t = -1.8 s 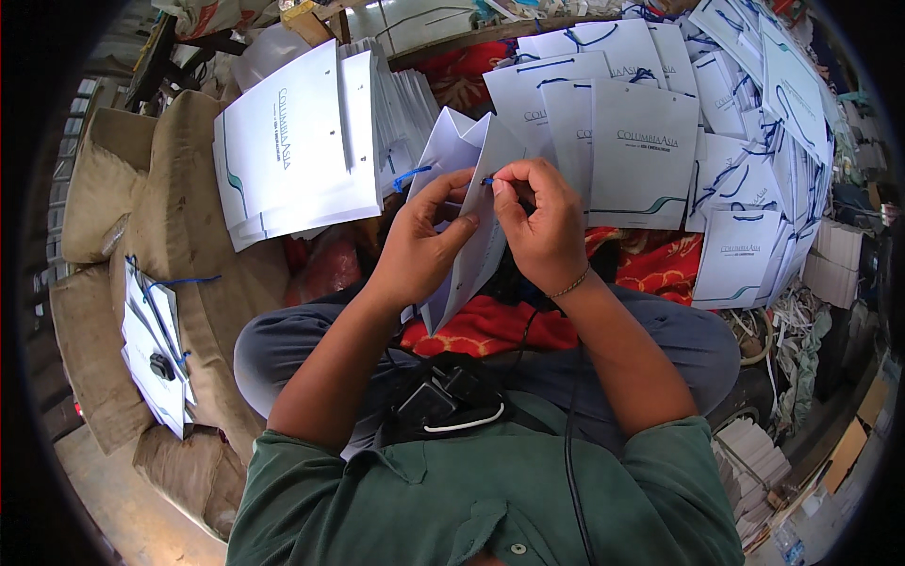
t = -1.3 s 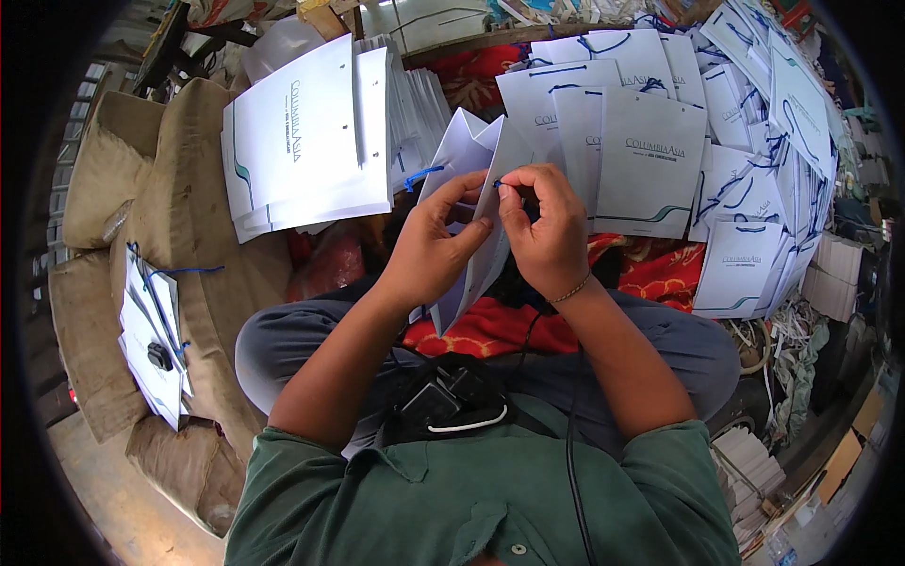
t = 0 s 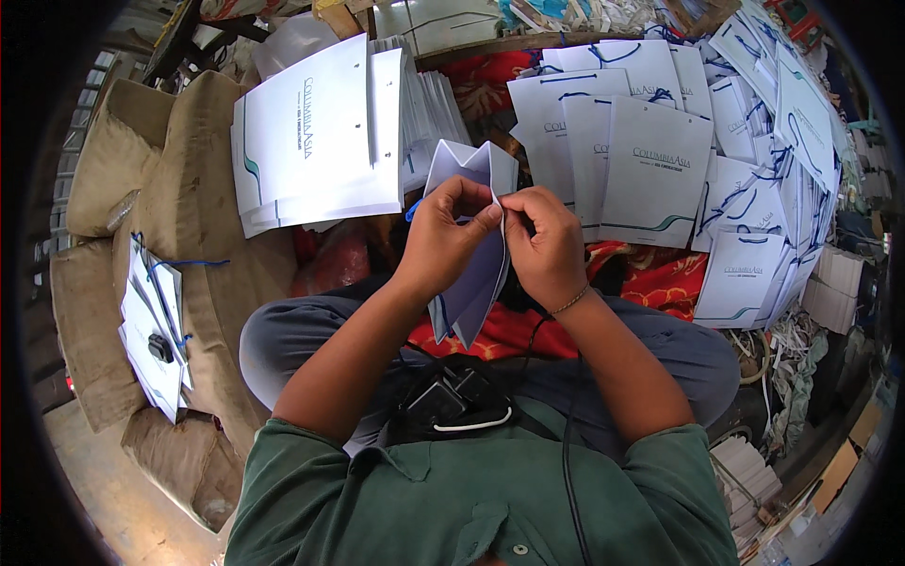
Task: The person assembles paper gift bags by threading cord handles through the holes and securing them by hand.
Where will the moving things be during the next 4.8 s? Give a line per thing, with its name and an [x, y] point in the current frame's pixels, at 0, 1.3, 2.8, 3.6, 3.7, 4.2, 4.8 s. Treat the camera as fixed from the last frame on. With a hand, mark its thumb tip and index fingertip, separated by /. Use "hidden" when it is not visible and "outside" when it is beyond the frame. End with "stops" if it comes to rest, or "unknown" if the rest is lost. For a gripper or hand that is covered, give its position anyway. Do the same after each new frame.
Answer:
left hand: [496, 210]/[489, 200] [480, 206]/[470, 205] [494, 207]/[493, 202] [492, 199]/[487, 194] [491, 199]/[487, 193] [500, 207]/[502, 198] [499, 211]/[497, 204]
right hand: [507, 210]/[506, 201] [499, 219]/[494, 193] [508, 214]/[509, 202] [508, 209]/[503, 193] [508, 207]/[503, 193] [511, 203]/[523, 189] [513, 210]/[523, 191]

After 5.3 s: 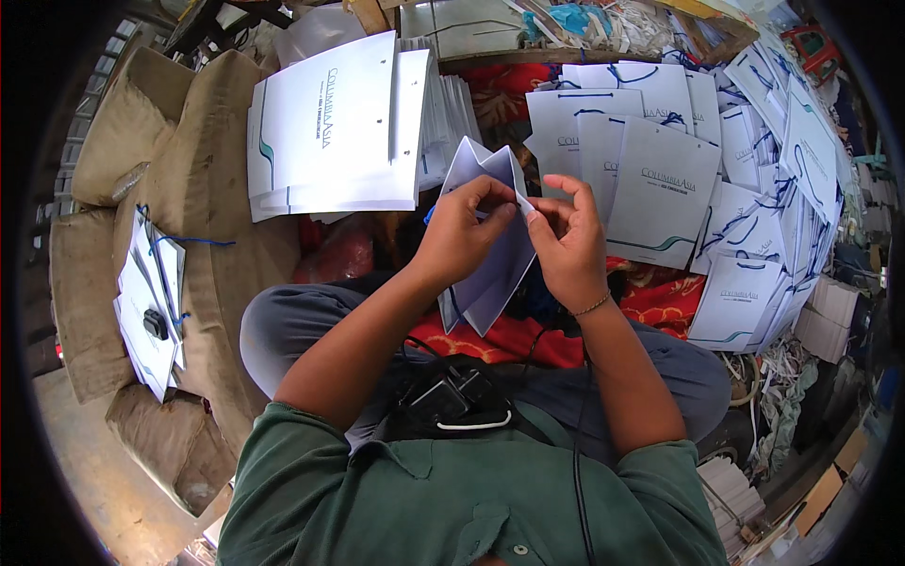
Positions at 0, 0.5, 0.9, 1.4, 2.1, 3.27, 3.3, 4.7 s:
white Columbia Asia paper bag: [486, 238] [485, 239] [488, 236] [487, 237] [486, 240] [484, 215] [482, 213] [481, 251]
blue cord handle: [522, 207] [524, 204] [525, 202] [518, 204] hidden [498, 180] [502, 182] [520, 198]
left hand: [509, 209]/[507, 201] [508, 207]/[504, 203] [514, 215]/[511, 202] [508, 211]/[508, 199] [509, 207]/[515, 203] [506, 202]/[501, 169] [505, 203]/[499, 168] [515, 197]/[511, 195]
right hand: [530, 214]/[545, 181] [524, 216]/[535, 185] [529, 207]/[529, 195] [523, 209]/[525, 202] [527, 212]/[531, 202] [522, 209]/[525, 184] [522, 212]/[524, 190] [527, 210]/[531, 198]

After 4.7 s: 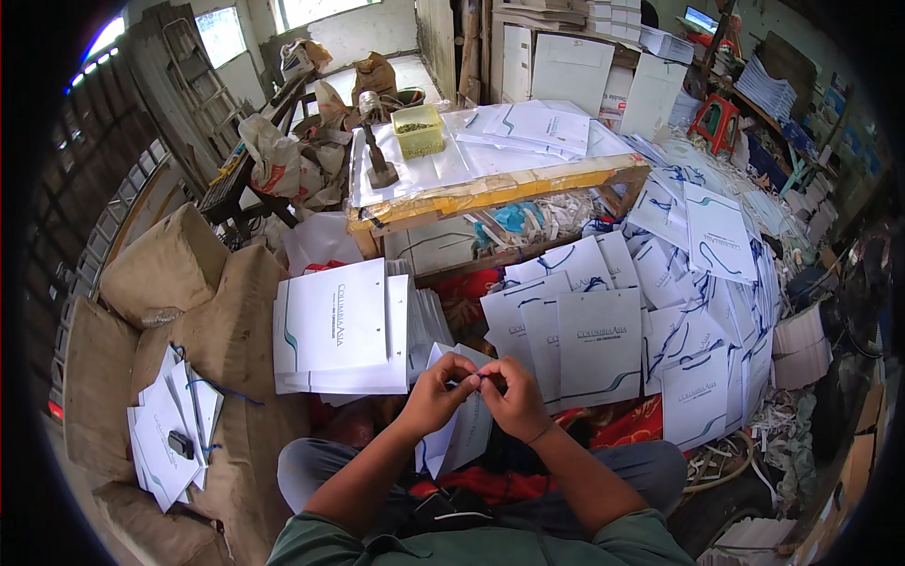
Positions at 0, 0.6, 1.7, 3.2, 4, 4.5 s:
white Columbia Asia paper bag: [455, 413] [460, 418] [448, 399] [465, 376] stops
blue cord handle: [477, 375] [494, 369] [471, 384] [482, 359] stops
left hand: [473, 375]/[472, 374] [480, 385]/[489, 372] [446, 383]/[443, 385] [460, 394]/[457, 380] [460, 395]/[463, 382] [465, 393]/[467, 387]
right hand: [482, 382]/[483, 374] [497, 374]/[499, 357] [495, 388]/[498, 388] [481, 383]/[483, 379] [472, 394]/[475, 390] [472, 396]/[475, 389]

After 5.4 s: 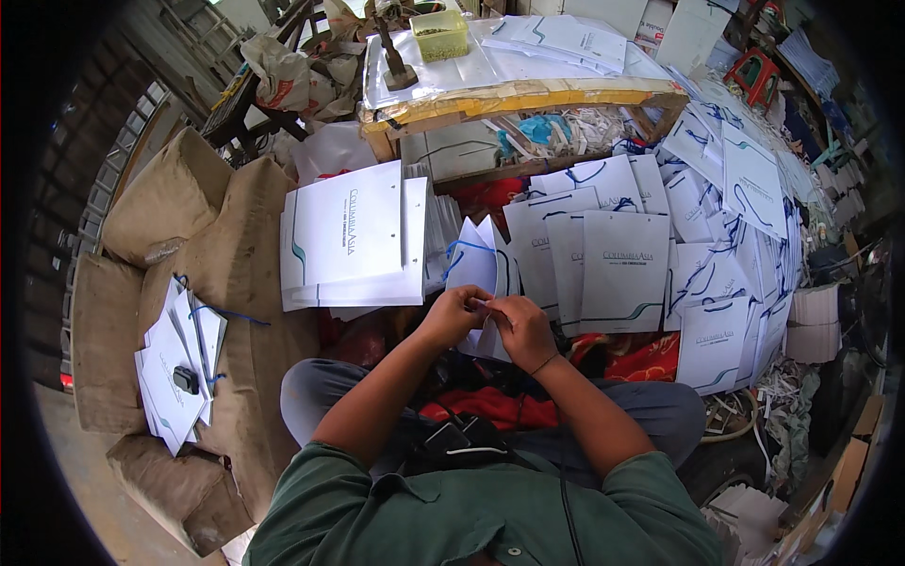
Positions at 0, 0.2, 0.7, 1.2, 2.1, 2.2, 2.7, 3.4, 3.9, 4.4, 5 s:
white Columbia Asia paper bag: [481, 283] [480, 285] [483, 288] [476, 286] [481, 286] [482, 284] [481, 288] [478, 297] [489, 284] [471, 240] [489, 237]
blue cord handle: [505, 275] [505, 277] [487, 300] [505, 277] [496, 292] [497, 293] [486, 291] [479, 290] [482, 273] [396, 205] [412, 211]
left hand: [486, 311]/[487, 306] [488, 313]/[486, 313] [469, 297]/[464, 294] [506, 279]/[502, 266] [499, 296]/[495, 288] [497, 294]/[494, 287] [496, 295]/[489, 275] [490, 299]/[484, 303] [492, 305]/[478, 273] [409, 257]/[417, 220] [416, 241]/[414, 232]
right hand: [496, 313]/[490, 305] [498, 315]/[493, 309] [498, 316]/[494, 309] [515, 295]/[516, 286] [509, 297]/[508, 285] [509, 300]/[509, 287] [507, 299]/[510, 291] [511, 293]/[521, 292] [519, 282]/[517, 281] [535, 278]/[537, 289] [569, 271]/[563, 274]

